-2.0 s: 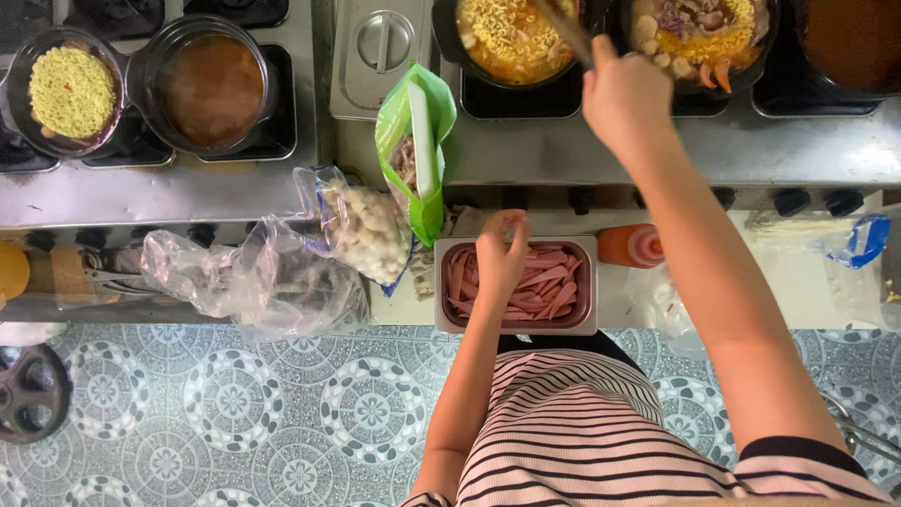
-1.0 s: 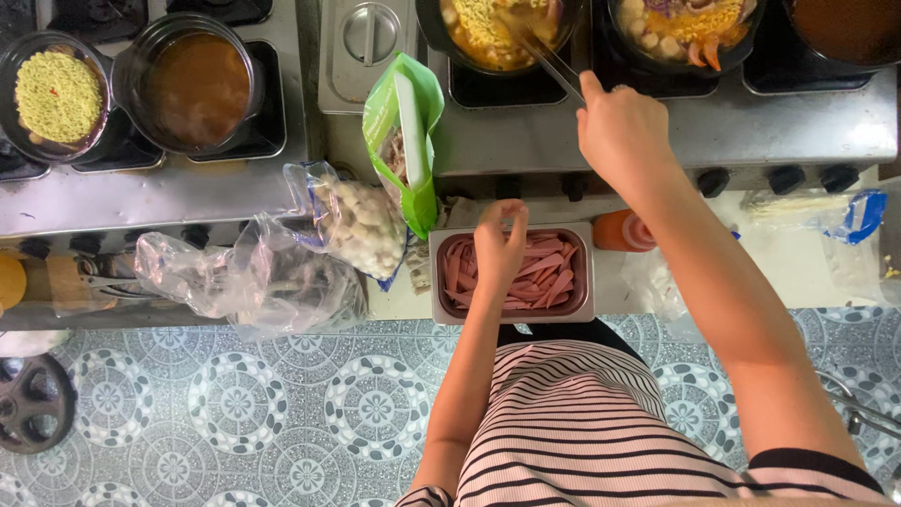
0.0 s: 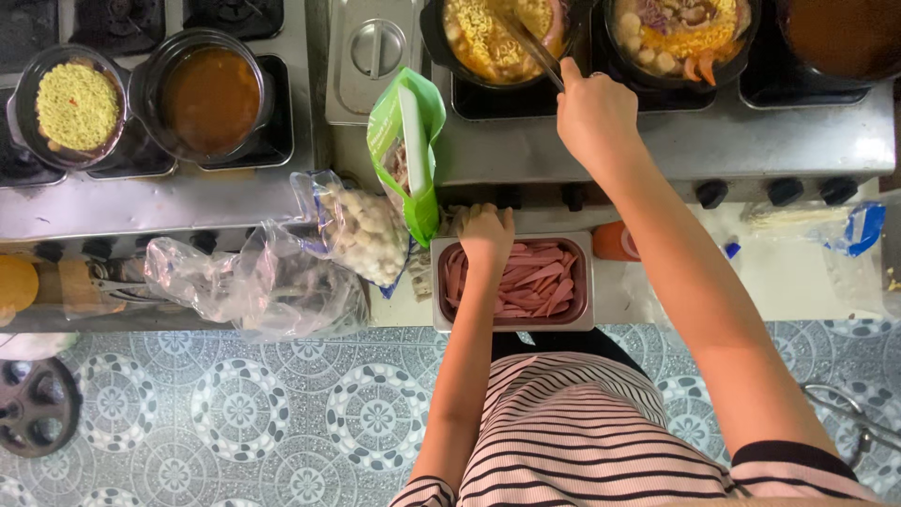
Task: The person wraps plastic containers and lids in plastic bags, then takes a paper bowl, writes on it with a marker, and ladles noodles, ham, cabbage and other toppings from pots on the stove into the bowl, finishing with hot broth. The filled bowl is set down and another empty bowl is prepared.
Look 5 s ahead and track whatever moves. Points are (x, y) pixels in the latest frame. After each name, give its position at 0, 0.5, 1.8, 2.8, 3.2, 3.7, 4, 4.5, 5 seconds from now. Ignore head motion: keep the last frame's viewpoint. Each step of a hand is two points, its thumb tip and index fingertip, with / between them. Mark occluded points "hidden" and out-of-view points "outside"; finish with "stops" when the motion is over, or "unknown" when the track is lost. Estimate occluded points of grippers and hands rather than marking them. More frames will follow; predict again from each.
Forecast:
metal tongs: (535, 49) (510, 70) (752, 61) (756, 43) (751, 51) (779, 43) (750, 41) (715, 43) (718, 62)
black stove knob: hidden hidden (643, 192) (643, 192) (625, 196) (613, 198) (609, 196) (641, 194) (641, 194)
left hand: (508, 209)/(492, 213) (519, 223)/(505, 223) (648, 223)/(649, 217) (667, 209)/(610, 206) (630, 208)/(602, 208) (612, 202)/(592, 203) (623, 209)/(594, 200) (699, 218)/(682, 201) (646, 196)/(646, 191)
right hand: (564, 93)/(571, 61) (536, 116)/(543, 78) (777, 109)/(783, 84) (789, 96)/(796, 58) (782, 92)/(786, 59) (817, 87)/(822, 52) (788, 90)/(796, 59) (746, 96)/(755, 56) (757, 120)/(770, 75)

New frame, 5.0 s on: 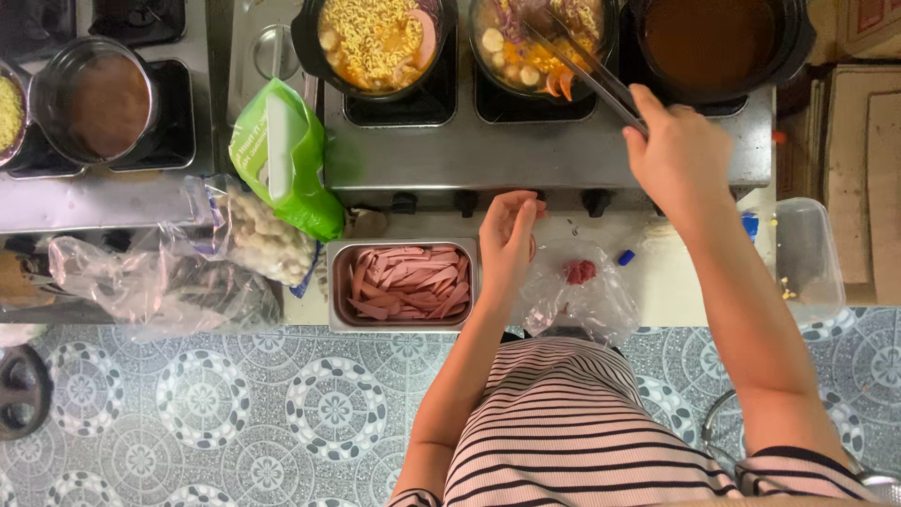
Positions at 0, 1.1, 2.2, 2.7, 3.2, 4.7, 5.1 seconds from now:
metal tongs: (591, 73) (621, 64) (647, 96) (637, 74) (593, 77) (439, 92) (479, 162)
left hand: (528, 204)/(533, 199) (498, 200)/(504, 195) (487, 205)/(493, 200) (481, 211)/(486, 205) (489, 209)/(493, 203) (412, 250)/(420, 247) (409, 277)/(408, 275)
right hand: (630, 132)/(638, 88) (650, 115)/(656, 80) (708, 130)/(702, 100) (693, 102)/(688, 65) (637, 115)/(639, 85) (499, 126)/(504, 90) (524, 184)/(521, 164)

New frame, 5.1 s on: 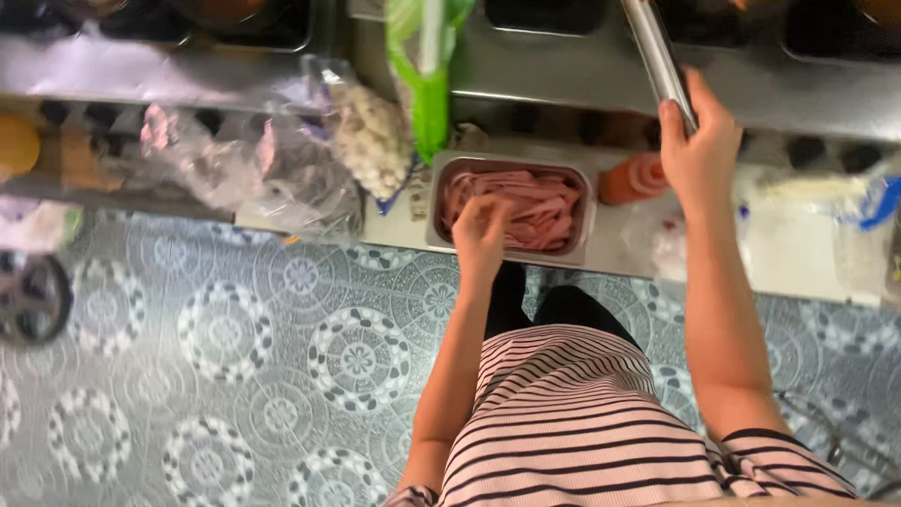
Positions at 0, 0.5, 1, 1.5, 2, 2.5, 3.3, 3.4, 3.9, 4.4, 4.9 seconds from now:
metal tongs: (659, 59) (781, 272) (704, 212) (765, 245) hidden hidden hidden hidden hidden hidden hidden
left hand: (507, 206)/(505, 205) (640, 313)/(641, 316) (687, 274)/(675, 255) (830, 393)/(829, 382) outside outside outside outside outside outside outside
right hand: (671, 109)/(672, 86) (739, 313)/(753, 307) (700, 245)/(710, 233) (823, 398)/(840, 386) outside outside outside outside outside outside outside

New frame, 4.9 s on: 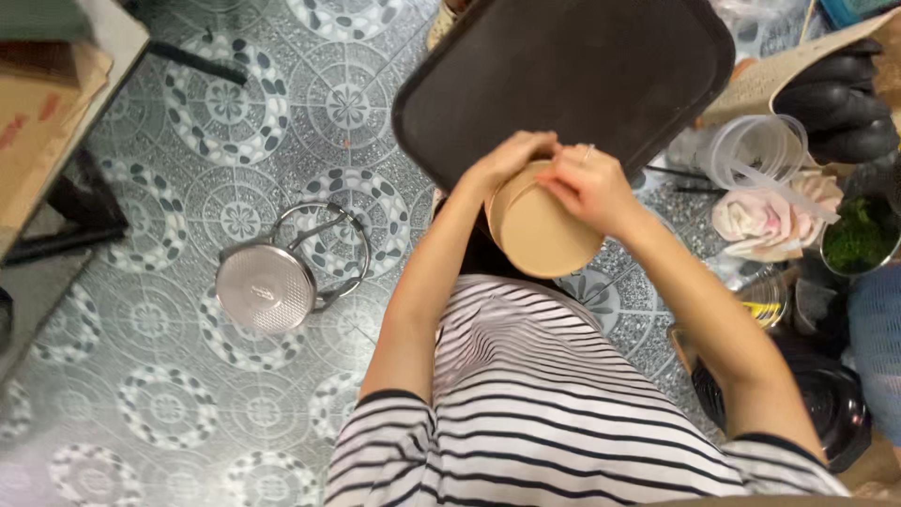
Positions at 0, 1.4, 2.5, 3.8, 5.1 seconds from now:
tall stack of brown paper bowls: (542, 218) (597, 210) (684, 245) hidden hidden
brown paper bowl: hidden hidden (574, 145) (281, 380) outside
left hand: (552, 132)/(562, 150) (585, 138)/(563, 158) (472, 72)/(486, 92) (305, 416)/(302, 400) outside
right hand: (549, 181)/(553, 175) (647, 260)/(631, 283) (610, 222)/(642, 226) (299, 384)/(312, 382) outside

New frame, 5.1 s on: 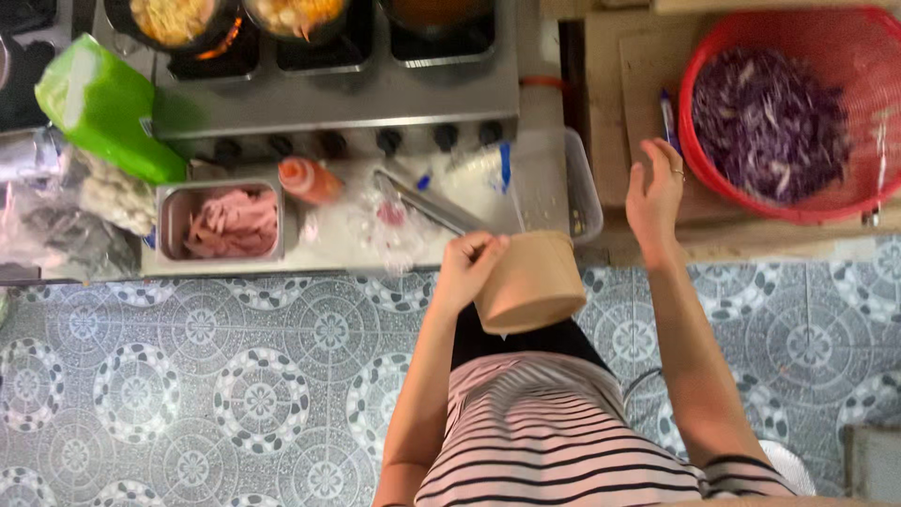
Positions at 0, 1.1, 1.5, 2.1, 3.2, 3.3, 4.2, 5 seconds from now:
brown paper bowl: (529, 282) (353, 252) (240, 257) (170, 272) (239, 252) (239, 252) (237, 259) (229, 259)
blue marker: (669, 120) (447, 204) (223, 275) (201, 316) (246, 268) (246, 271) (265, 258) (294, 252)
left hand: (503, 240)/(491, 258) (310, 225)/(306, 249) (209, 236)/(193, 263) (161, 257)/(144, 273) (242, 213)/(251, 209) (242, 213)/(250, 209) (237, 228)/(249, 220) (228, 234)/(240, 233)
right hand: (639, 167)/(645, 146) (449, 204)/(451, 184) (215, 271)/(243, 247) (203, 297)/(234, 276) (246, 264)/(270, 249) (247, 266)/(272, 251) (269, 262)/(293, 250) (304, 251)/(318, 248)

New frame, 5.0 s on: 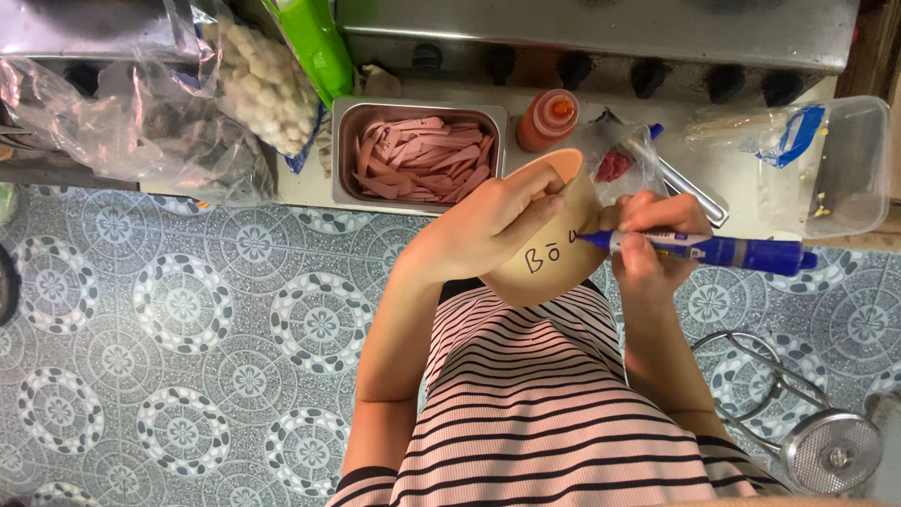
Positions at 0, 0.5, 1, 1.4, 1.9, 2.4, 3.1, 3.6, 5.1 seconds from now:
brown paper bowl: (546, 234) (608, 278) (775, 301) (793, 296) (720, 298) (428, 291) (289, 288) (441, 238) (842, 232)
blue marker: (697, 249) (793, 307) (891, 151) outside outside stops
left hand: (560, 204)/(556, 200) (606, 260)/(608, 251) (771, 289)/(755, 285) (783, 298)/(773, 289) (691, 333)/(691, 324) (455, 371)/(410, 343) (288, 327)/(266, 316) (421, 277)/(392, 246) (793, 265)/(765, 249)
right hand: (631, 232)/(641, 227) (782, 262)/(804, 265) (863, 163)/(889, 177) (865, 159)/outside (817, 167)/(808, 161) (469, 253)/(449, 222) (384, 231)/(369, 258) (540, 274)/(544, 265) outside

